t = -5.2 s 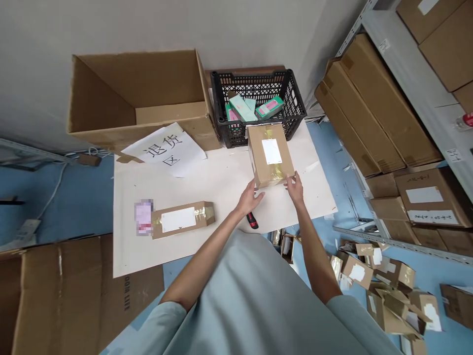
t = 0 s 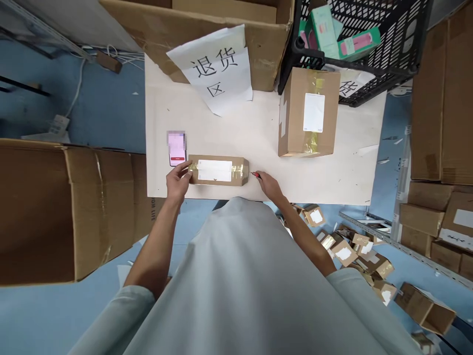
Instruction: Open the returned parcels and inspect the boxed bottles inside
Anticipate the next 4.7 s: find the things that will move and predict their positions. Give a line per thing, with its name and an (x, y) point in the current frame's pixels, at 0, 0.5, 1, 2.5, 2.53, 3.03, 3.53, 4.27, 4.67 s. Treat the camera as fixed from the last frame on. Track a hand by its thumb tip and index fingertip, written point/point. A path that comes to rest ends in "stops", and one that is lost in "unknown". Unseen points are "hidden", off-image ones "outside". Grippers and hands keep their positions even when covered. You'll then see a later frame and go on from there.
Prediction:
small oblong cardboard parcel: (218, 171) (213, 171) (215, 174) (212, 176) stops
red and black utility knife: (256, 175) (251, 176) hidden (203, 190) (203, 190) (196, 189) (196, 189) (198, 193) (199, 193)
left hand: (193, 172)/(191, 162) (183, 170)/(184, 161) (188, 172)/(192, 163) (198, 169)/(200, 164) (197, 169)/(200, 164) (197, 169)/(198, 163) (197, 170)/(198, 164) stops
right hand: (258, 177)/(254, 174) (248, 173)/(246, 174) unknown

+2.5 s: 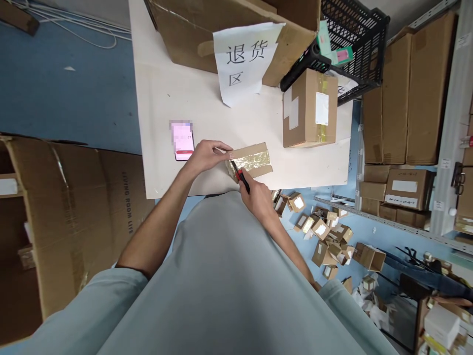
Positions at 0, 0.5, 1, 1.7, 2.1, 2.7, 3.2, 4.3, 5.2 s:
red and black utility knife: (242, 177) (238, 175) (237, 176) (237, 180) (239, 179) (243, 179) (238, 180) (277, 168) (272, 165)
left hand: (237, 156)/(232, 152) (236, 155)/(232, 151) (237, 157)/(232, 152) (239, 158)/(232, 155) (242, 158)/(233, 155) (242, 156)/(233, 155) (241, 156)/(233, 154) (269, 160)/(270, 162) (265, 159)/(268, 162)
right hand: (241, 183)/(241, 168) (239, 181)/(238, 169) (243, 187)/(240, 173) (244, 194)/(241, 176) unknown

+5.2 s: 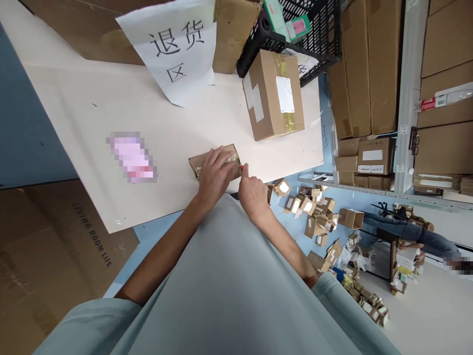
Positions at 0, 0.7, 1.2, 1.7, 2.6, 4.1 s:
small oblong cardboard parcel: (215, 165) (217, 166) (218, 167) (205, 171) (227, 163) (230, 166)
red and black utility knife: (242, 170) (244, 174) (249, 180) (256, 163) (256, 155) (260, 158)
left hand: (233, 165)/(238, 167) (234, 168)/(240, 169) (234, 169)/(239, 169) (205, 179)/(206, 166) (207, 175)/(199, 165) (210, 176)/(203, 166)
right hand: (248, 183)/(246, 161) (249, 189)/(248, 171) (256, 192)/(253, 176) (254, 162)/(250, 164) (258, 157)/(253, 156) (268, 156)/(263, 156)

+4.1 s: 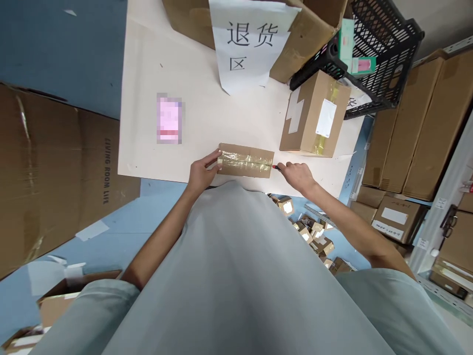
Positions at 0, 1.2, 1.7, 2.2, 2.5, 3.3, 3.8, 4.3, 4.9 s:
small oblong cardboard parcel: (245, 162) (232, 160) (241, 157) (242, 159) (240, 157) (238, 159) (245, 155) stops
red and black utility knife: (277, 167) (268, 170) (271, 165) (234, 174) (228, 170) (223, 183) (272, 173) (266, 170) (265, 171)
left hand: (223, 163)/(222, 151) (201, 158)/(199, 148) (222, 158)/(221, 151) (231, 149)/(229, 142) (228, 149)/(228, 142) (226, 146)/(226, 144) (253, 162)/(258, 157) (259, 162)/(263, 165) (258, 162)/(263, 164)
right hand: (286, 168)/(281, 166) (268, 167)/(260, 169) (271, 164)/(266, 161) (233, 179)/(234, 166) (227, 176)/(231, 163) (223, 194)/(229, 180) (271, 172)/(269, 169) (266, 174)/(266, 166) (266, 183)/(270, 168)

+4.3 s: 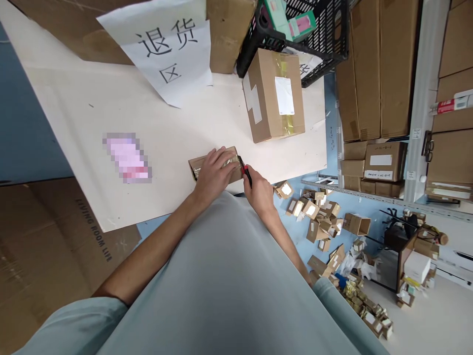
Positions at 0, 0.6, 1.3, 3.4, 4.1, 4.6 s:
small oblong cardboard parcel: (216, 166) (217, 167) (222, 172) (222, 173) (213, 171) (193, 178)
red and black utility knife: (245, 172) (246, 170) (269, 180) hidden (278, 158) (285, 166)
left hand: (236, 167)/(241, 167) (235, 167)/(241, 167) (239, 173)/(242, 172) (236, 174)/(238, 170) (216, 176)/(220, 163) (173, 196)/(173, 181)
right hand: (247, 176)/(245, 167) (250, 184)/(249, 167) (257, 197)/(253, 179) unknown

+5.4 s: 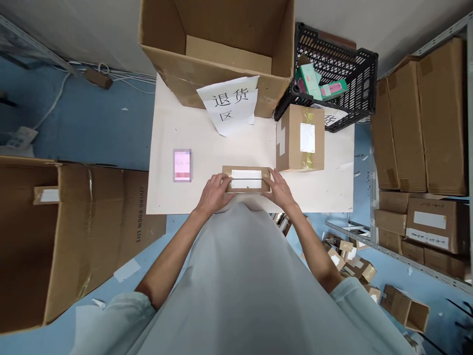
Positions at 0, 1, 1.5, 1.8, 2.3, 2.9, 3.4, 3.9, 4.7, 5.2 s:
small oblong cardboard parcel: (246, 179) (245, 182) (244, 180) (244, 180) (243, 180) (235, 182) (235, 189) stops
clear plastic padding: hidden (247, 180) (247, 180) (247, 180) (247, 180) (247, 180) (238, 185) (235, 190) (237, 147) (239, 152)
left hand: (230, 192)/(233, 180) (233, 196)/(232, 194) (233, 197)/(243, 188) (234, 197)/(241, 185) (227, 195)/(222, 170) (232, 193)/(230, 174) (231, 184)/(238, 178) (232, 191)/(237, 189) (231, 147)/(235, 146) (226, 153)/(227, 144)
right hand: (263, 191)/(262, 179) (264, 173)/(261, 167) (261, 167)/(257, 165) (258, 183)/(254, 183) (261, 199)/(265, 180) (251, 193)/(251, 176) (246, 187)/(239, 179) (243, 190)/(237, 186) (244, 150)/(240, 147) (255, 154)/(252, 154)

